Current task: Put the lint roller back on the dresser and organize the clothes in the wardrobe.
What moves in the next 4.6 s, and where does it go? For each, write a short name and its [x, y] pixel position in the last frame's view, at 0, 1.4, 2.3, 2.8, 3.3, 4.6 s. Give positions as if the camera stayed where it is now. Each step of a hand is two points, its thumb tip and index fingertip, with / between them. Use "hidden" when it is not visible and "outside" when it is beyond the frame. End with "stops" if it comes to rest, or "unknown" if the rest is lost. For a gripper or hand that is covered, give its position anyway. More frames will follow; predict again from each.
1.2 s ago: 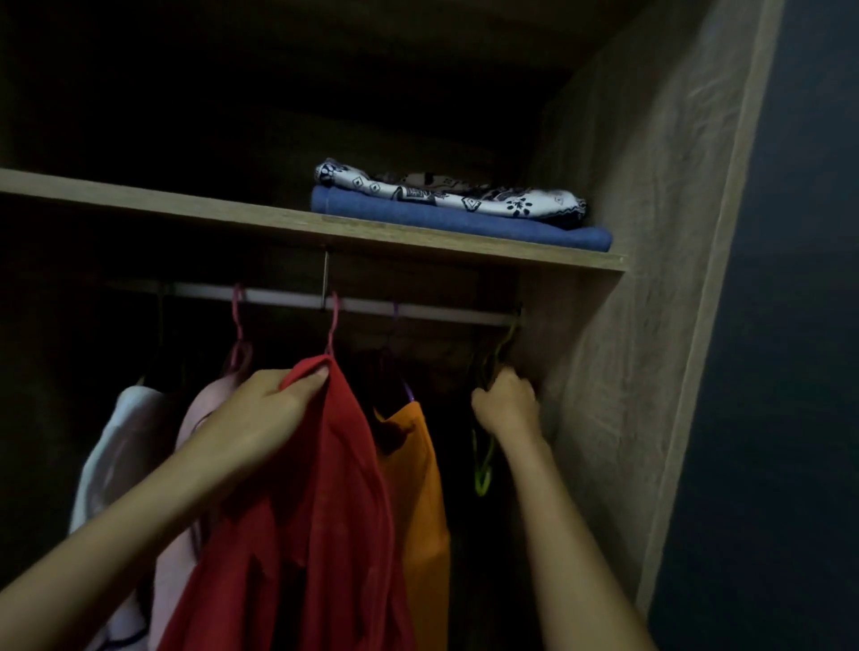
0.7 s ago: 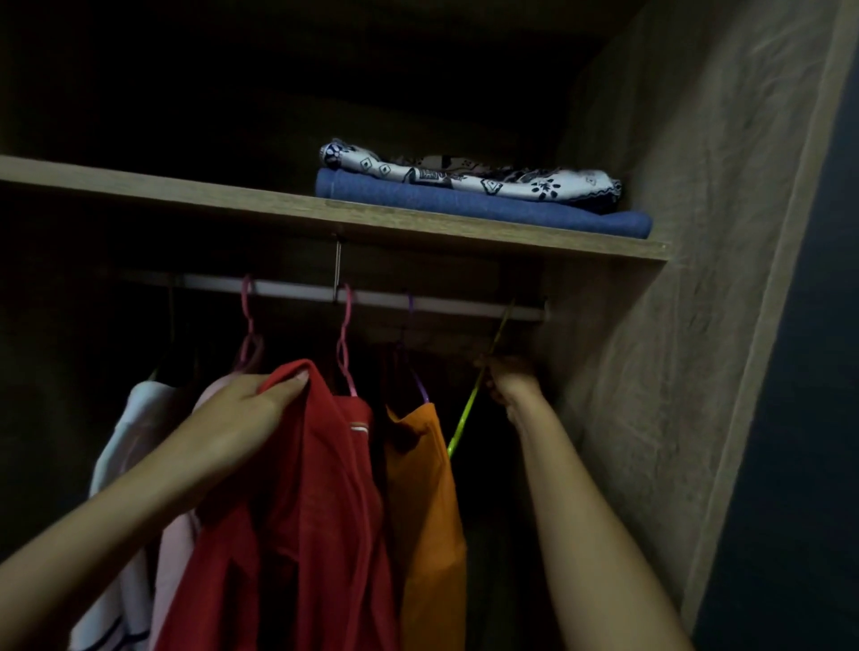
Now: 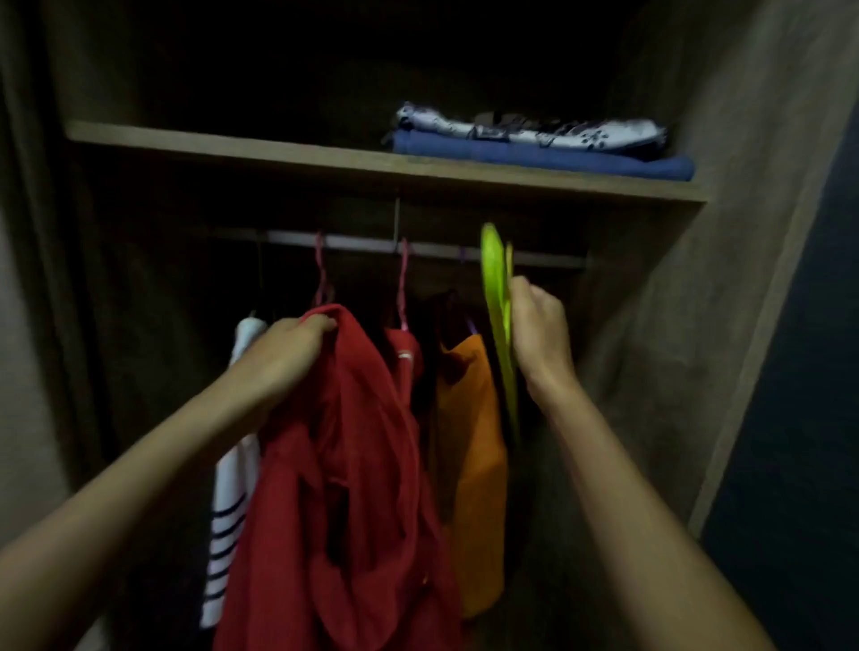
red polo shirt with striped collar: [342, 497] outside outside outside [524, 494] [514, 473]
lime green plastic hanger: [501, 315] [205, 571] [350, 453] [545, 416] [543, 334] [519, 305]
left hand: [333, 316]/[334, 342] [116, 413]/[147, 392] [238, 478]/[237, 501] [458, 546]/[489, 496] [454, 377]/[444, 325] [446, 410]/[443, 344]
right hand: [506, 277]/[490, 310] [254, 484]/[224, 474] [375, 409]/[396, 393] [454, 447]/[454, 478] [537, 401]/[531, 392] [532, 415]/[557, 364]

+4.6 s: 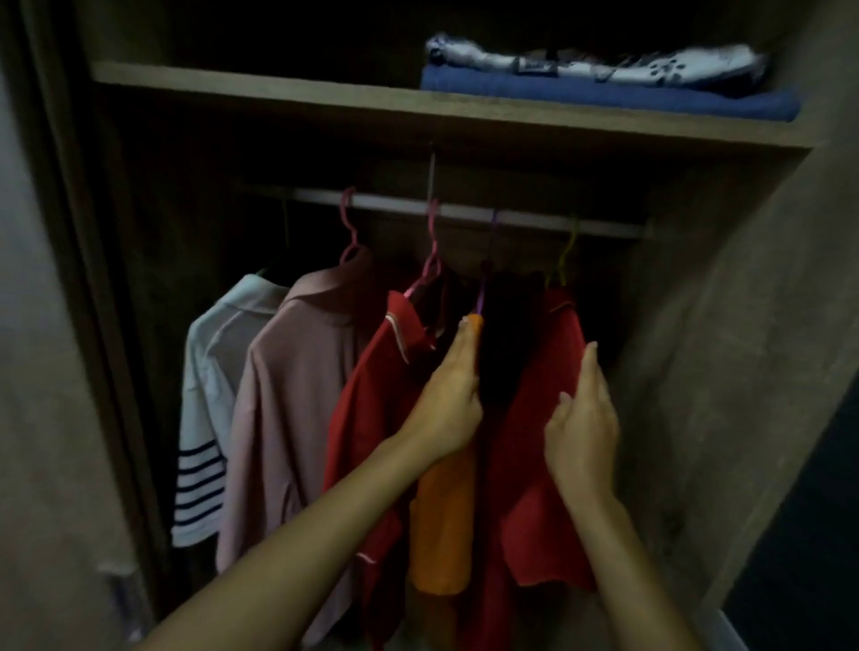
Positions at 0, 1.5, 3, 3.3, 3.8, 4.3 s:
red polo shirt with striped collar: [534, 456] [246, 473] hidden hidden hidden hidden
wooden sliding wardrobe door: [47, 443] outside [418, 415] [444, 414] [459, 421] [442, 433]
left hand: [467, 384]/[469, 312] [93, 327]/[82, 255] [593, 497]/[646, 353] [629, 504]/[685, 360] [650, 509]/[705, 363] [650, 509]/[701, 364]
right hand: [563, 397]/[598, 343] [93, 537]/[119, 483] [478, 615]/[565, 554] [502, 619]/[589, 557] [515, 624]/[604, 562] [516, 626]/[601, 561]

